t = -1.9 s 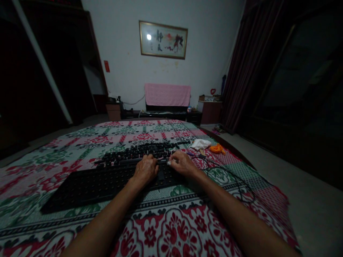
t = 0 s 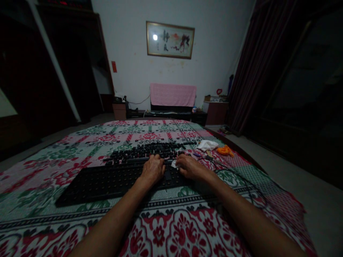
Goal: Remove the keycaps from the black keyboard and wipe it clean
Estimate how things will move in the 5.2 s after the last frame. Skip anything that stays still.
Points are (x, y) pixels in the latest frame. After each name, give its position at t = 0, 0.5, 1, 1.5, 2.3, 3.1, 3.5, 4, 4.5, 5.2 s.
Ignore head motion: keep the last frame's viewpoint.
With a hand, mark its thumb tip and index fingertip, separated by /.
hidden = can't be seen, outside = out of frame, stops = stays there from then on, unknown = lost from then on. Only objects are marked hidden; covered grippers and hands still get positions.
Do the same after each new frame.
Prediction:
small white cleaning wipe: (174, 163) (175, 164) (178, 165) (177, 164) (175, 164) (168, 161) (169, 161) (177, 161) (172, 162) (168, 160)
right hand: (182, 168)/(176, 167) (183, 165)/(176, 163) (181, 165)/(178, 164) (179, 164)/(177, 161) (178, 166)/(178, 168) (172, 164)/(170, 167) (172, 166)/(171, 169) (182, 162)/(177, 163) (175, 163)/(172, 166) (172, 164)/(170, 167)

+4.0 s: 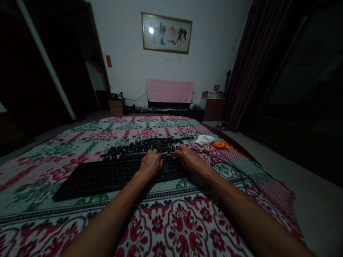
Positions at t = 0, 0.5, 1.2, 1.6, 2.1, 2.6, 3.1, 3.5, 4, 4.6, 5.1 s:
small white cleaning wipe: (175, 155) (170, 156) (166, 154) (173, 154) (171, 156) (174, 153) (175, 156) (174, 156) (181, 152) (179, 156) (176, 154)
right hand: (180, 156)/(175, 157) (173, 157)/(170, 159) (170, 158)/(168, 161) (178, 155)/(171, 153) (175, 159)/(171, 161) (180, 155)/(172, 153) (179, 157)/(175, 158) (177, 158)/(174, 160) (184, 154)/(179, 152) (181, 159)/(178, 158) (179, 156)/(174, 153)

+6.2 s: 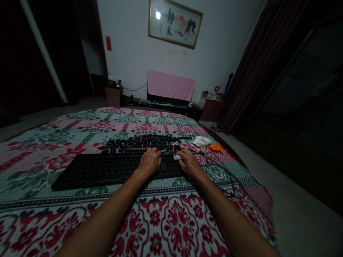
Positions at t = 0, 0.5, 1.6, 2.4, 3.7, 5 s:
left hand: (161, 158)/(161, 156) (160, 157)/(161, 156) (161, 173)/(157, 158) (163, 176)/(156, 158) stops
right hand: (181, 159)/(175, 156) (178, 161)/(176, 160) (177, 160)/(176, 156) (178, 160)/(178, 158) (181, 162)/(180, 161) (180, 159)/(176, 157)

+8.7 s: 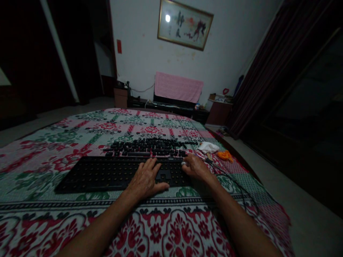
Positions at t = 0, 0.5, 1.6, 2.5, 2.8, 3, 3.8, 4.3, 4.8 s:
small white cleaning wipe: (184, 163) (171, 162) (177, 164) (182, 164) (185, 161) (184, 163) (182, 169) (173, 166) (173, 168)
right hand: (185, 165)/(186, 167) (175, 164)/(171, 163) (181, 165)/(177, 164) (186, 162)/(184, 164) (188, 160)/(185, 161) (187, 164)/(183, 163) (185, 169)/(182, 169) (180, 168)/(174, 167) (177, 170)/(173, 170)

